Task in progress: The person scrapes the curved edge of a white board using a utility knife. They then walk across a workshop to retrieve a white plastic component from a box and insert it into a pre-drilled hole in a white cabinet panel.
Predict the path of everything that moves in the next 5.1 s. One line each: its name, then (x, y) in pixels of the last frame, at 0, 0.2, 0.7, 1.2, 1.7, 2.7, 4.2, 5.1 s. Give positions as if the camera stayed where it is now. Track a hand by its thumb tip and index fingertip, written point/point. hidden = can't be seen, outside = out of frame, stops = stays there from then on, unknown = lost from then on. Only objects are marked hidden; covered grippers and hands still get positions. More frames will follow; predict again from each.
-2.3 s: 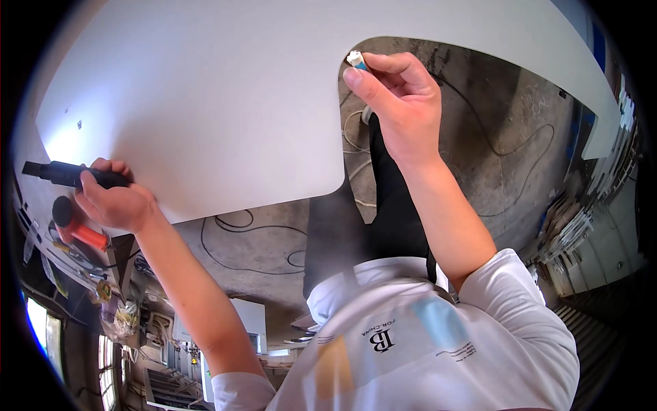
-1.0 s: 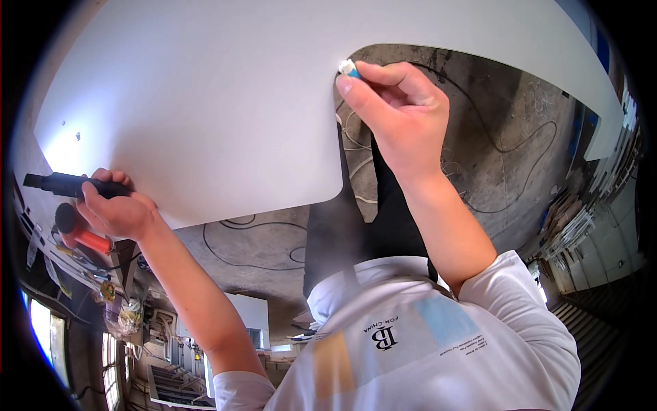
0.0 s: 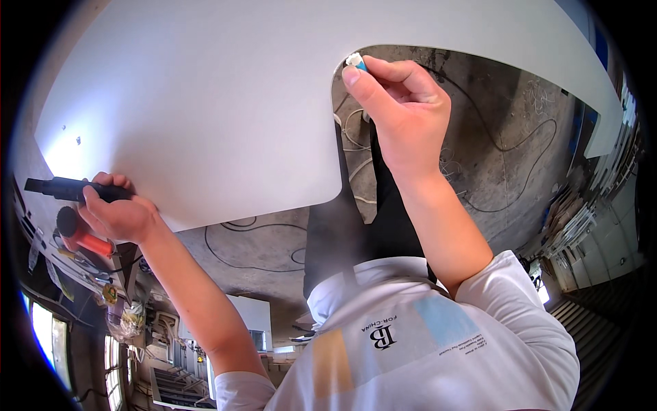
black utility knife: (74, 190) (75, 189) (75, 188) (75, 188) (76, 188) (76, 188) (355, 135) (354, 86)
white filler crayon with blue wrapper: (357, 64) (369, 56) (342, 84) (340, 88) (334, 93) (370, 56) hidden hidden
left hand: (88, 187)/(92, 187) (89, 188)/(91, 187) (88, 187)/(93, 188) (88, 187)/(92, 186) (89, 187)/(92, 187) (89, 188)/(92, 187) (349, 145)/(373, 122) (362, 99)/(393, 99)
right hand: (351, 77)/(359, 66) (363, 71)/(372, 59) (343, 99)/(347, 87) (339, 105)/(344, 91) (336, 100)/(341, 86) (359, 68)/(372, 61) (397, 105)/(409, 118) (357, 80)/(367, 98)

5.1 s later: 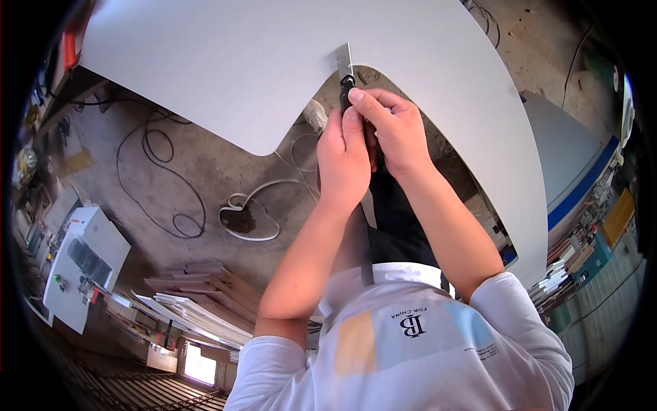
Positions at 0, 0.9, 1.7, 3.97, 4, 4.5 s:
black utility knife: (348, 95) (352, 88) (328, 129) (377, 85) (383, 92) (367, 87)
white filler crayon with blue wrapper: hidden hidden (474, 148) (496, 131) stops
left hand: (346, 106)/(365, 124) (351, 105)/(367, 127) (333, 135)/(339, 124) (364, 90)/(366, 81) (376, 95)/(378, 89) (394, 70)/(389, 86)
right hand: (355, 91)/(349, 109) (364, 91)/(352, 107) (445, 124)/(451, 133) (475, 104)/(483, 116) stops

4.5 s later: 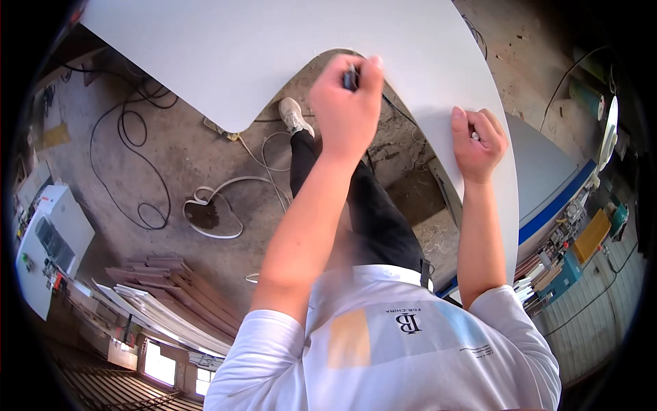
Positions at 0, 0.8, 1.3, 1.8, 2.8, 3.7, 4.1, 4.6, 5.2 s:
black utility knife: (350, 79) (276, 189) (242, 185) (252, 177) (300, 79) (297, 73) (273, 90) (326, 145) (348, 94)
white filler crayon with blue wrapper: (475, 136) (377, 151) (313, 165) (380, 158) (494, 154) (492, 153) (492, 152) (487, 150) (488, 148)
left hand: (380, 64)/(373, 80) (291, 178)/(292, 181) (258, 176)/(260, 179) (261, 180)/(267, 182) (315, 68)/(317, 80) (307, 64)/(309, 81) (283, 80)/(294, 88) (330, 137)/(336, 129) (331, 75)/(352, 81)
right hand: (457, 108)/(463, 122) (354, 49)/(327, 73) (287, 156)/(298, 156) (313, 89)/(307, 104) (478, 132)/(484, 140) (475, 132)/(482, 139) (475, 130)/(482, 139) (471, 127)/(476, 136) (473, 123)/(479, 133)

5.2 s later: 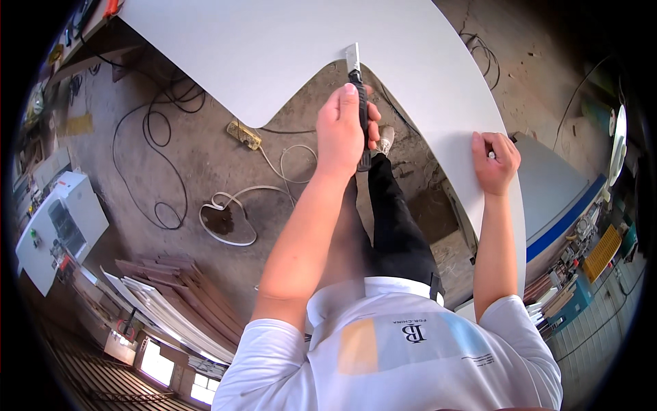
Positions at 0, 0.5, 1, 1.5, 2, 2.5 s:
black utility knife: (360, 103) (347, 98) (393, 198) (416, 287) (410, 333) (414, 324)
white filler crayon with blue wrapper: (492, 155) (491, 154) (447, 188) (457, 296) hidden hidden
left hand: (345, 84)/(364, 92) (343, 81)/(362, 92) (392, 184)/(405, 200) (421, 286)/(417, 285) (405, 331)/(402, 328) (410, 324)/(402, 323)
right hand: (477, 132)/(483, 141) (476, 131)/(483, 140) (428, 183)/(429, 176) (452, 289)/(452, 285) (422, 336)/(423, 335) (427, 324)/(426, 325)

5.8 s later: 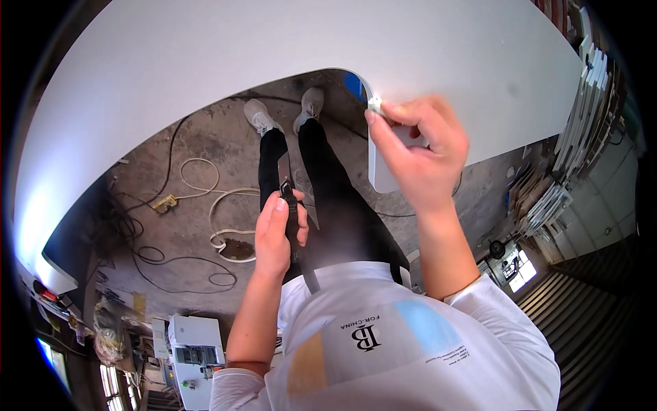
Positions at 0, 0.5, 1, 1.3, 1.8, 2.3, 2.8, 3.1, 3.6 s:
black utility knife: hidden (291, 201) (295, 175) (329, 105) (328, 88) (328, 90) (360, 180) (358, 172) (340, 132)
white filler crayon with blue wrapper: (377, 107) (377, 119) (392, 128) (424, 122) (421, 125) (425, 125) (433, 166) (415, 175) (399, 222)
right hand: (380, 117)/(390, 110) (378, 126)/(388, 121) (390, 138)/(401, 133) (415, 131)/(427, 123) (414, 135)/(429, 127) (417, 135)/(433, 126) (402, 168)/(400, 157) (380, 167)/(386, 166) (369, 233)/(375, 219)

